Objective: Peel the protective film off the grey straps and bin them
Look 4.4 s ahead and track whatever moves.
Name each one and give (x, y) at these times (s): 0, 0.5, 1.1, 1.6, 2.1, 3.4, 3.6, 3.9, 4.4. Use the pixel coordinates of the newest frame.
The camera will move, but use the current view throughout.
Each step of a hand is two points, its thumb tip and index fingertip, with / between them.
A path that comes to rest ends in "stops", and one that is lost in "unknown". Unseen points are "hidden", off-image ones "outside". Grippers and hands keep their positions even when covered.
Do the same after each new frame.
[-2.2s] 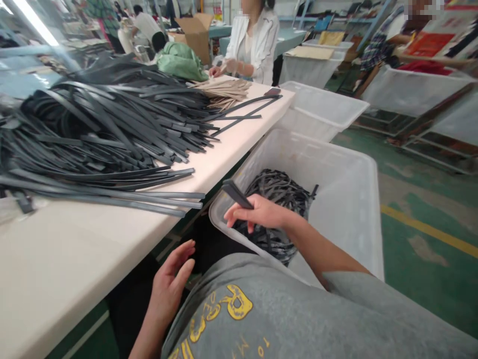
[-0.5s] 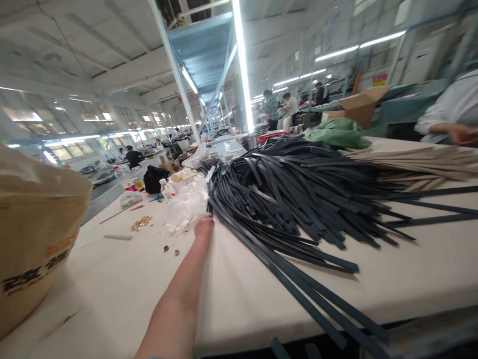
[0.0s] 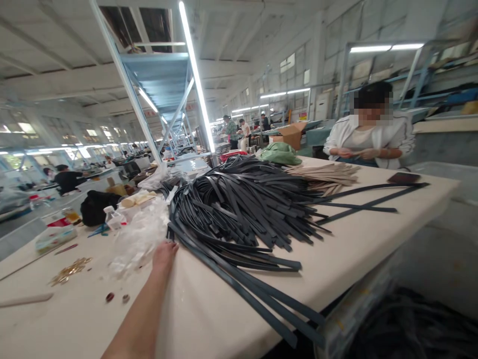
grey strap: hidden outside outside (206, 336) (213, 343) outside outside outside outside
grey strap: hidden outside (258, 350) (204, 307) (237, 336) hidden hidden hidden hidden
clear plastic sleeve: hidden (164, 265) (166, 311) outside outside outside outside outside outside
left hand: (181, 243)/(179, 250) (170, 258)/(170, 264) (169, 346)/(168, 356) outside unknown

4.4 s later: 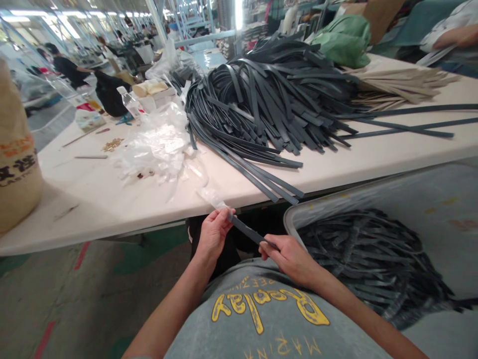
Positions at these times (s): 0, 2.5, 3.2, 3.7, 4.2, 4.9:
grey strap: (255, 236) (274, 254) (256, 237) (243, 223) (239, 221) (237, 226)
grey strap: hidden hidden (274, 242) (255, 226) hidden hidden
clear plastic sleeve: (214, 200) (252, 224) (243, 221) (231, 210) (228, 208) (230, 220)
left hand: (228, 209)/(228, 210) (267, 238)/(269, 239) (250, 217)/(255, 222) (238, 210)/(243, 210) (226, 214)/(233, 217) (216, 206)/(221, 205)

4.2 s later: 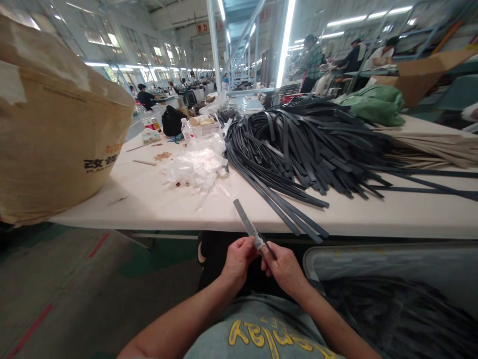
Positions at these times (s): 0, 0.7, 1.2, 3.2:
clear plastic sleeve: (251, 229) (252, 241) (262, 245) hidden
brown paper sack: (60, 130) (60, 130) (60, 130) (3, 102)
left hand: (250, 234)/(254, 240) (242, 224)/(245, 225) (255, 232)/(257, 230) (98, 129)/(71, 90)

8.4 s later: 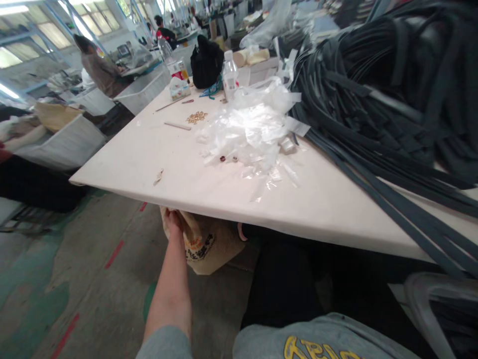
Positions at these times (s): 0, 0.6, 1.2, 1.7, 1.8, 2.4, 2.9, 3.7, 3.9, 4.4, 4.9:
grey strap: hidden hidden (451, 344) (384, 268) (367, 260) (406, 262) (411, 287) (429, 298) (383, 303) (372, 279) (413, 298)
clear plastic sleeve: hidden hidden (267, 173) (314, 235) (312, 229) (331, 232) (338, 228) (328, 221) (342, 226) (350, 226) (388, 253)

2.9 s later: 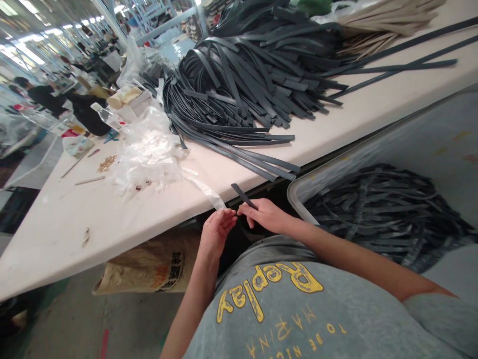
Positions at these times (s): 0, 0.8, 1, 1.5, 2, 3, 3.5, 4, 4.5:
grey strap: (246, 199) (246, 200) (244, 216) (235, 208) (247, 205) (261, 211) (283, 220) (212, 238) (256, 243)
clear plastic sleeve: (207, 191) (201, 190) (209, 189) (211, 187) (229, 189) (229, 189) (259, 203) (168, 257) (224, 245)
left hand: (223, 209)/(228, 211) (216, 194)/(218, 200) (219, 191)/(221, 196) (226, 198)/(228, 202) (245, 205)/(249, 206) (271, 218)/(273, 216) (290, 226)/(295, 230) (205, 251)/(204, 242) (225, 239)/(227, 241)
right hand: (237, 209)/(240, 221) (238, 211)/(245, 228) (241, 227)/(249, 244) (233, 217)/(236, 231) (261, 219)/(262, 232) (297, 236)/(299, 248) unknown

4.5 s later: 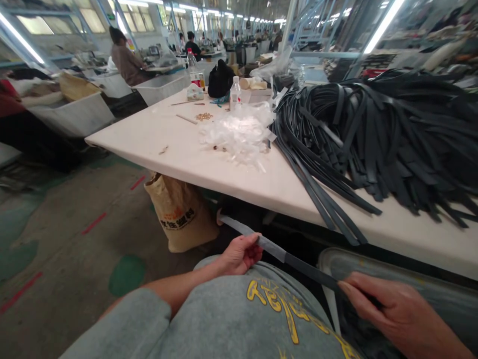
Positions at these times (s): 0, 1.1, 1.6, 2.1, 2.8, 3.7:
grey strap: (288, 259) hidden (233, 219) (218, 242) (301, 249) hidden
clear plastic sleeve: (254, 236) hidden (233, 219) (218, 242) (301, 249) hidden

